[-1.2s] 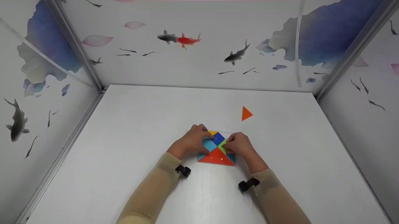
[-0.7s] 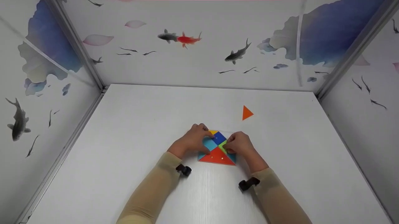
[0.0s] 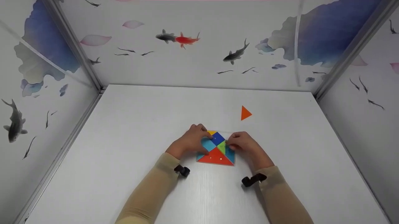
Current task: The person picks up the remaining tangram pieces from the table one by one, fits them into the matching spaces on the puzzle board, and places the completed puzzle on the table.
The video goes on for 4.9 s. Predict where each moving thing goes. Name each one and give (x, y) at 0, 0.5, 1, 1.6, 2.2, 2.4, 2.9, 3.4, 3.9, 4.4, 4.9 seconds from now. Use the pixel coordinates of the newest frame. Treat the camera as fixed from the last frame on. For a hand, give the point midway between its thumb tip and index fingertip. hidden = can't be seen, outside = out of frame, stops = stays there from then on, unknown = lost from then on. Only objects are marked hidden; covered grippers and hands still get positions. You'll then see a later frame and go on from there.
orange triangular tangram piece: (245, 113) (245, 113) (245, 113) (245, 113) (247, 116) (247, 117) (245, 121) (241, 125) (237, 131) (231, 133) (228, 135)
right hand: (230, 142) (244, 129) (252, 116) (250, 116) (252, 118) (254, 118) (252, 119) (249, 121) (244, 127) (238, 130) (235, 131)

